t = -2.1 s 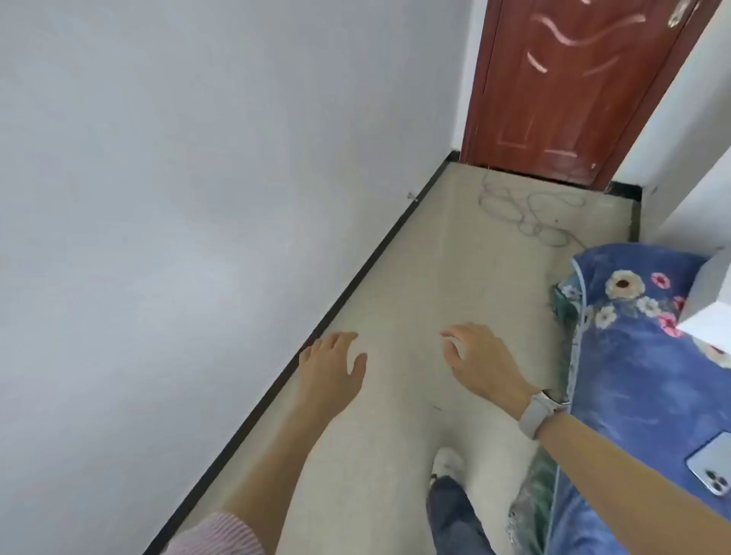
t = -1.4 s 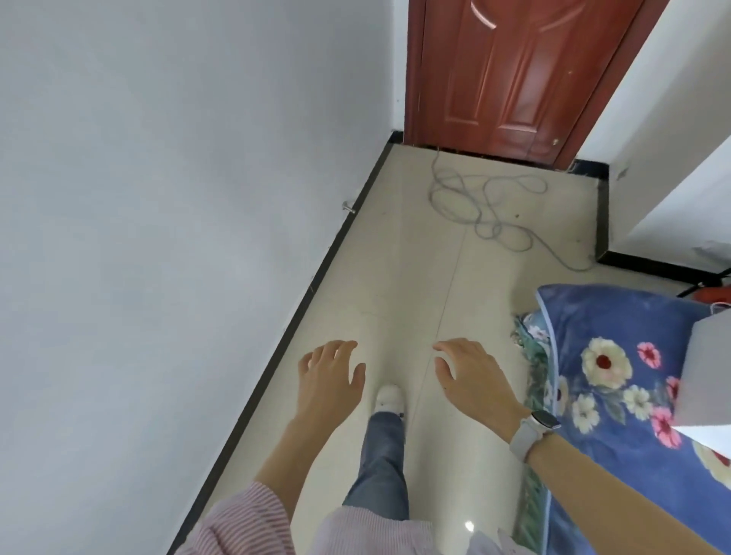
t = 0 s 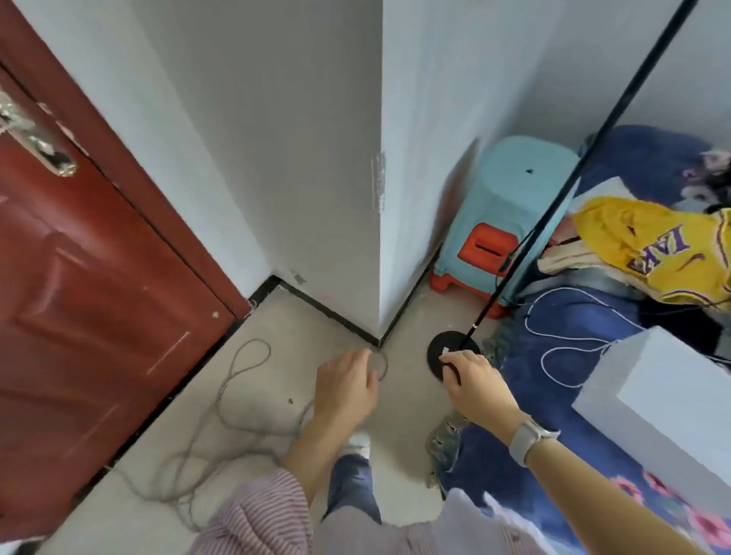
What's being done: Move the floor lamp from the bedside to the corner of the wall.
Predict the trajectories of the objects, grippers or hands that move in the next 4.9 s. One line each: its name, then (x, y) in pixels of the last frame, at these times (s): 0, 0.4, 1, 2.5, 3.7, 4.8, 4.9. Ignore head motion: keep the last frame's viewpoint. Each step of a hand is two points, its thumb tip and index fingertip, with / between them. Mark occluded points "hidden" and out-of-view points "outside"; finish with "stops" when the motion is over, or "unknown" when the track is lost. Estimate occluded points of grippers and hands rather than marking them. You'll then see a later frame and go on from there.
black floor lamp with white shade: (571, 183) (571, 183) (571, 183) (653, 69) hidden hidden hidden
black power cord with switch and plug: (640, 304) (640, 304) (640, 304) (708, 242) outside hidden hidden
left hand: (372, 365)/(368, 346) (436, 281)/(437, 267) (546, 228)/(547, 210) (638, 107)/(651, 108) unknown
right hand: (447, 363)/(441, 353) (507, 306)/(506, 300) (544, 253)/(552, 242) (560, 184)/(555, 191) unknown

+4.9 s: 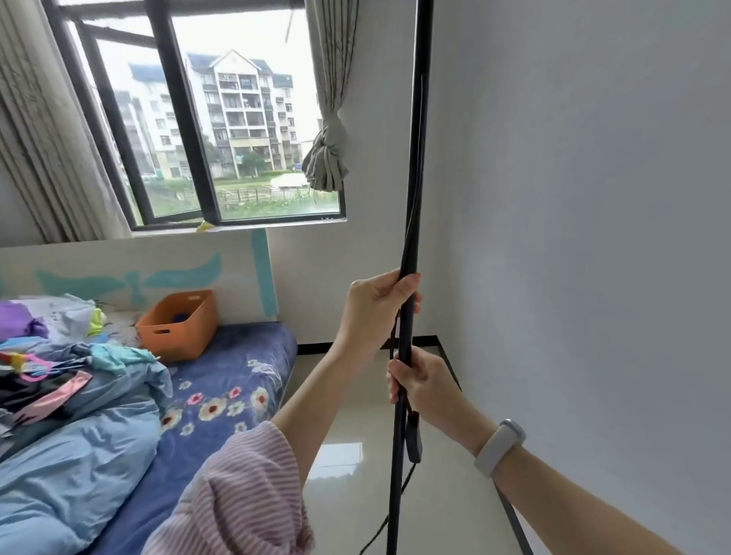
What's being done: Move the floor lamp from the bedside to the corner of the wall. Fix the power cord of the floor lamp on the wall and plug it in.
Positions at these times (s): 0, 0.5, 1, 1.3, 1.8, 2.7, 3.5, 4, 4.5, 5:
black floor lamp with white shade: (410, 252) (423, 194) (392, 173) (391, 171) (395, 190) (399, 210) (391, 211) (393, 206) (400, 204) (403, 204)
black power cord with switch and plug: (404, 486) (427, 356) (418, 294) (406, 278) (400, 273) (394, 266) (390, 268) (390, 267) (395, 265) (402, 264)
left hand: (414, 277)/(426, 285) (425, 210)/(433, 213) (397, 190)/(401, 192) (394, 185)/(397, 185) (395, 201)/(399, 201) (399, 232)/(401, 233) (386, 253)/(388, 255) (392, 249)/(393, 251) (399, 250)/(402, 251) (405, 249)/(407, 251)
right hand: (387, 363)/(390, 373) (410, 266)/(412, 269) (396, 231)/(396, 233) (392, 220)/(392, 222) (393, 227)/(393, 229) (401, 244)/(398, 247) (388, 218)/(387, 217) (392, 214)/(390, 213) (398, 216)/(397, 215) (403, 215)/(401, 215)

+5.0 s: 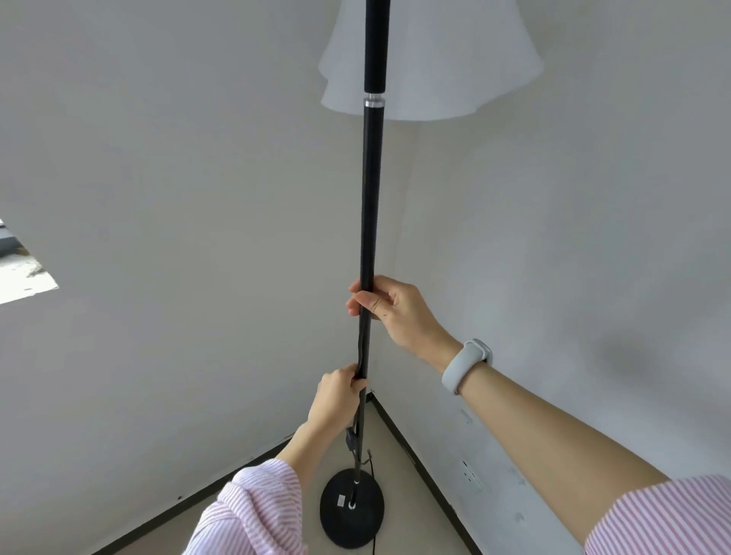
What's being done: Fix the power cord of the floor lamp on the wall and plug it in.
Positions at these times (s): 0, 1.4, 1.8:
black floor lamp with white shade: (368, 257) (429, 278) (429, 278)
black power cord with switch and plug: (369, 458) (543, 464) (614, 469)
left hand: (361, 380)/(367, 383) (442, 381)/(445, 342) (453, 363)/(466, 369)
right hand: (356, 292)/(351, 294) (509, 375)/(493, 385) (614, 483)/(633, 519)

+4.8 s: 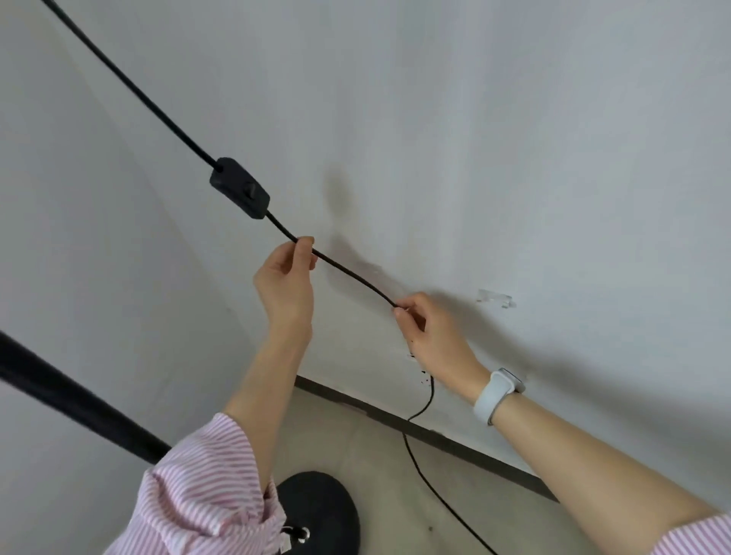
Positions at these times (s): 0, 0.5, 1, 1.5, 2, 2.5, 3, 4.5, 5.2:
black power cord with switch and plug: (348, 272) (372, 269) (371, 267) (381, 275) (389, 282) (435, 309) (474, 303) (505, 300) (502, 299)
left hand: (309, 239)/(320, 246) (341, 261)/(340, 270) (340, 265)/(339, 272) (339, 252)/(338, 255) (378, 296)/(374, 282) (386, 281)/(389, 288) (448, 297)/(440, 304) (516, 333)/(494, 340) (514, 330)/(488, 338)
right hand: (395, 308)/(391, 311) (407, 268)/(407, 277) (405, 266)/(409, 277) (414, 297)/(420, 293) (425, 304)/(424, 309) (478, 332)/(477, 328) (520, 301)/(512, 307) (526, 400)/(520, 404) (518, 383)/(513, 396)

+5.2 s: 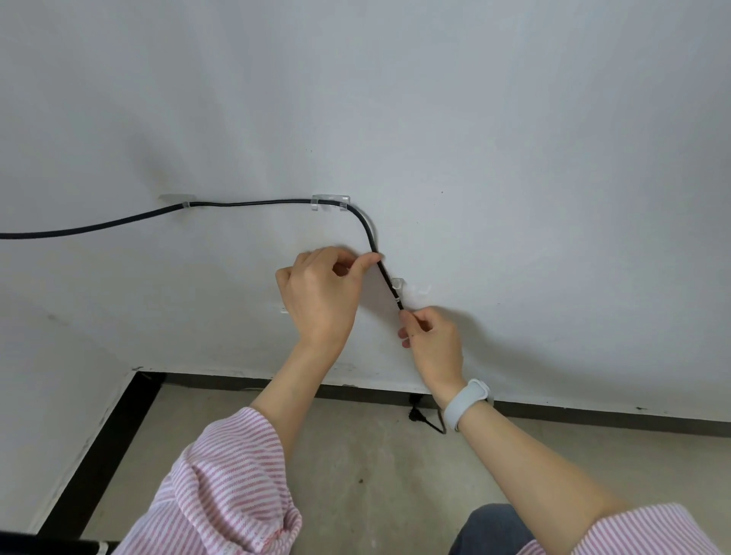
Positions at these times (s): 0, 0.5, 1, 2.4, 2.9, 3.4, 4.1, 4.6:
black power cord with switch and plug: (363, 220) (390, 206) (410, 299) (434, 319) (437, 325) (422, 322) stops
left hand: (376, 246)/(354, 264) (335, 347)/(345, 336) (335, 406)/(339, 418) (319, 379)/(315, 386) (326, 381)/(326, 390) (316, 368)/(310, 367) (315, 383)/(312, 375) (325, 381)/(328, 376)
right hand: (403, 310)/(401, 325) (366, 341)/(361, 337) (392, 335)/(385, 345) (372, 407)/(357, 383) (374, 395)/(362, 372) (388, 407)/(370, 381) (405, 406)/(397, 389) (406, 408)/(399, 384)

